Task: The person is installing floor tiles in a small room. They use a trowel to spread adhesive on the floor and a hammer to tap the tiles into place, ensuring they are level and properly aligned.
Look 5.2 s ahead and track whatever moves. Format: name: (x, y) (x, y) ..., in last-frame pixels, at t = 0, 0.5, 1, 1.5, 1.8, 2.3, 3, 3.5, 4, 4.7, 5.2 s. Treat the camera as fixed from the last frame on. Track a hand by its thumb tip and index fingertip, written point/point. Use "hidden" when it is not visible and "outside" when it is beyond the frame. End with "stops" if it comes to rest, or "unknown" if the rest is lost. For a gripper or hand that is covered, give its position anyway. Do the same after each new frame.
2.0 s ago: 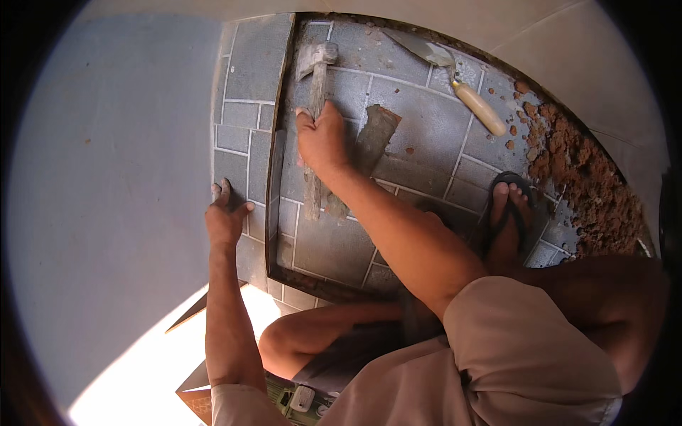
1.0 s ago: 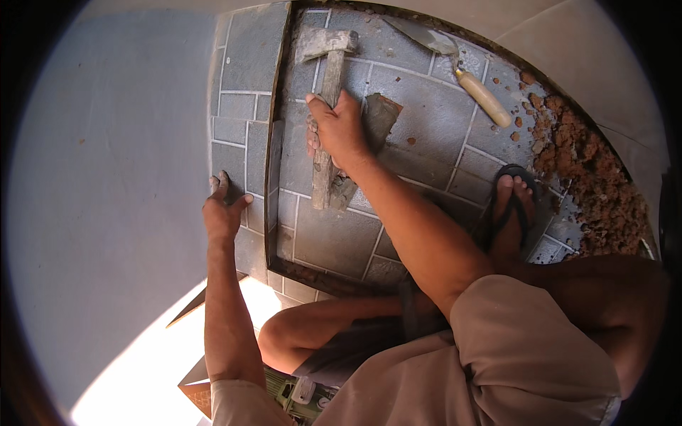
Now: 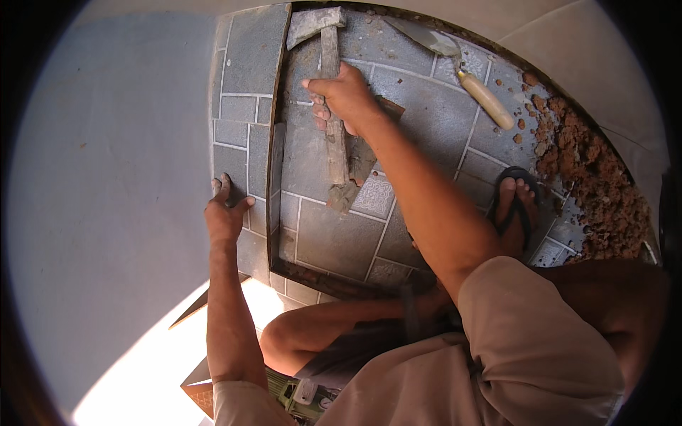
hatchet-style hammer with wooden handle: (331, 83) (320, 101) (306, 108) (306, 97) (311, 85) (316, 93) (308, 97) (326, 87) (334, 87) (367, 83) (458, 119)
right hand: (303, 81)/(315, 79) (297, 102)/(310, 97) (288, 110)/(301, 109) (286, 97)/(301, 94) (289, 86)/(304, 82) (292, 95)/(306, 92) (292, 100)/(305, 95) (300, 87)/(313, 80) (305, 94)/(316, 86) (356, 88)/(375, 83) (458, 119)/(465, 100)

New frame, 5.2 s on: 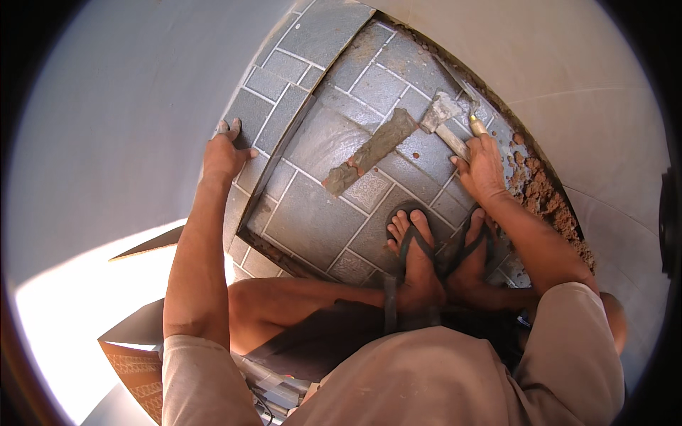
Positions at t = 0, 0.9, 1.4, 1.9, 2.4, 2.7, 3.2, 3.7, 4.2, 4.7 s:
hatchet-style hammer with wooden handle: (460, 148) (463, 121) (463, 121) (463, 121) (466, 154) (420, 112) (361, 85) (365, 94) (376, 92) (359, 93)
right hand: (457, 150)/(467, 138) (361, 63)/(355, 50) (367, 49)/(363, 37) (390, 50)/(393, 41) (454, 155)/(468, 147) (409, 107)/(418, 113) (354, 61)/(360, 72) (375, 66)/(364, 80) (381, 57)/(370, 72) (362, 61)/(356, 76)

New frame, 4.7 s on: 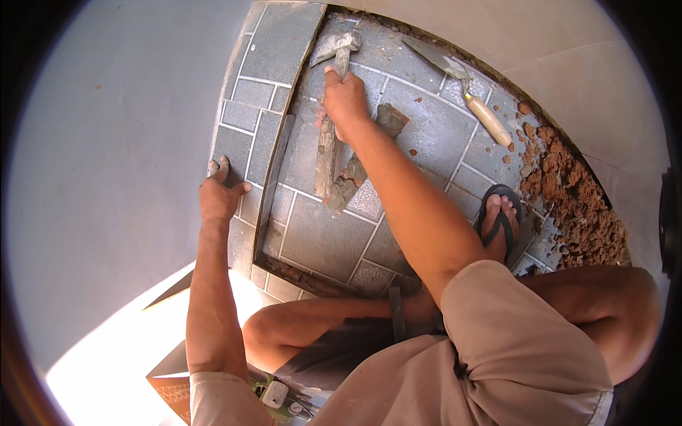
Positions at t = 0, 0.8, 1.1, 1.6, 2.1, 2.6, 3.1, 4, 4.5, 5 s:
hatchet-style hammer with wooden handle: (334, 101) (336, 97) (345, 97) (336, 115) (369, 113) (437, 138) (414, 107) stops
right hand: (328, 65)/(328, 82) (328, 64)/(326, 81) (330, 69)/(328, 86) (320, 91)/(323, 107) (362, 89)/(375, 93) (426, 105)/(434, 90) (332, 56)/(324, 45) (333, 58)/(325, 45) (325, 85)/(312, 77) (353, 61)/(354, 57)

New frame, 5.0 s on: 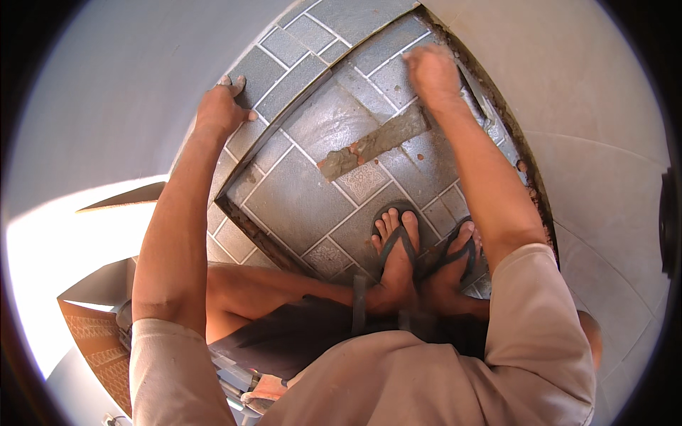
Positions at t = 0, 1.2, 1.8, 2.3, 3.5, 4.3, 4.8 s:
hatchet-style hammer with wooden handle: (494, 133) (494, 133) (494, 133) (494, 133) (494, 133) (500, 164) (495, 156)
narrow tile strip coated with mortar: (375, 144) (373, 134) (376, 51) (374, 44) (372, 38) (373, 33) (369, 34)
left hand: (247, 114)/(241, 76) (319, 160)/(322, 161) (330, 92)/(333, 88) (332, 83)/(333, 79) (351, 71)/(342, 75) (358, 51)/(346, 6) (363, 48)/(345, 9)
right hand: (411, 59)/(412, 56) (426, 116)/(430, 117) (415, 31)/(421, 27) (408, 28)/(426, 22) (464, 106)/(471, 103) (455, 151)/(466, 141) (477, 146)/(490, 138)

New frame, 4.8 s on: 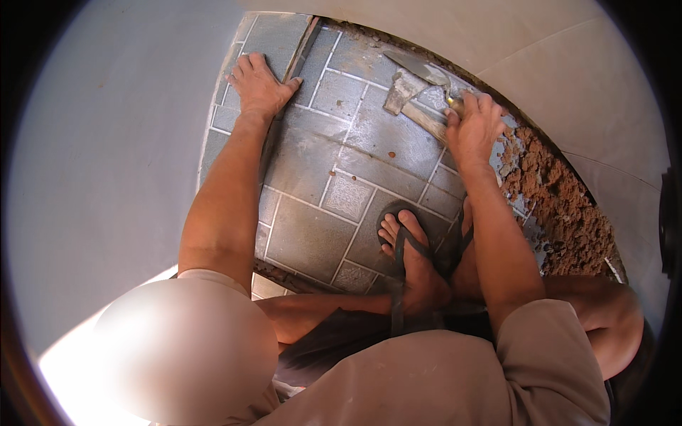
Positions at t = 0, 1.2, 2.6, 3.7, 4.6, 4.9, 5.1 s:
hatchet-style hammer with wooden handle: (437, 129) (333, 159) (361, 124) (353, 106) (348, 105) (345, 105) (355, 104)
left hand: (298, 82)/(263, 57) (301, 75)/(263, 39) stops
right hand: (447, 115)/(457, 100) (416, 77)/(423, 64) (388, 163)/(401, 117) (348, 150)/(361, 109) (340, 158)/(360, 113) (340, 163)/(357, 119) (340, 162)/(354, 117)

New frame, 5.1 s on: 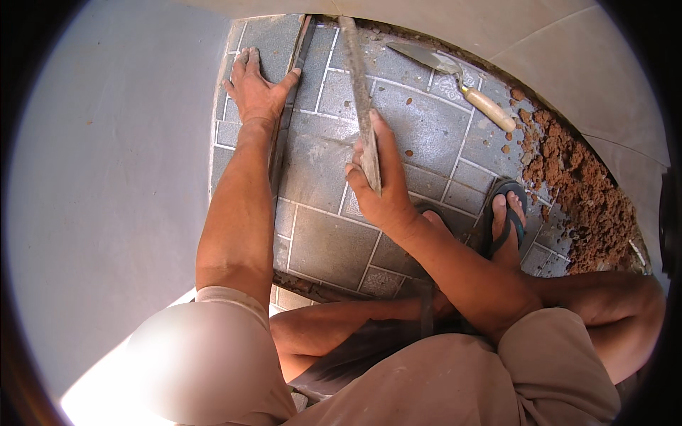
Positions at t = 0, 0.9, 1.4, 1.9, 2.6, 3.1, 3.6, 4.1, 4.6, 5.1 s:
hatchet-style hammer with wooden handle: (362, 112) (364, 113) (348, 115) (349, 113) (357, 127) (346, 124) (355, 112) (361, 102) (369, 109) (351, 115)
left hand: (298, 73)/(253, 49) (297, 73)/(252, 49) (297, 72)/(253, 49) (298, 72)/(253, 49) (294, 96)/(253, 50) (294, 94)/(256, 49) (296, 92)/(258, 48) (302, 80)/(261, 49) (299, 79)/(261, 49) unknown
right hand: (353, 168)/(363, 118) (354, 167)/(364, 117) (351, 168)/(364, 118) (352, 165)/(363, 116) (353, 181)/(367, 130) (352, 177)/(362, 128) (359, 163)/(370, 112) (355, 158)/(375, 109) (353, 165)/(373, 116) (354, 171)/(370, 119)

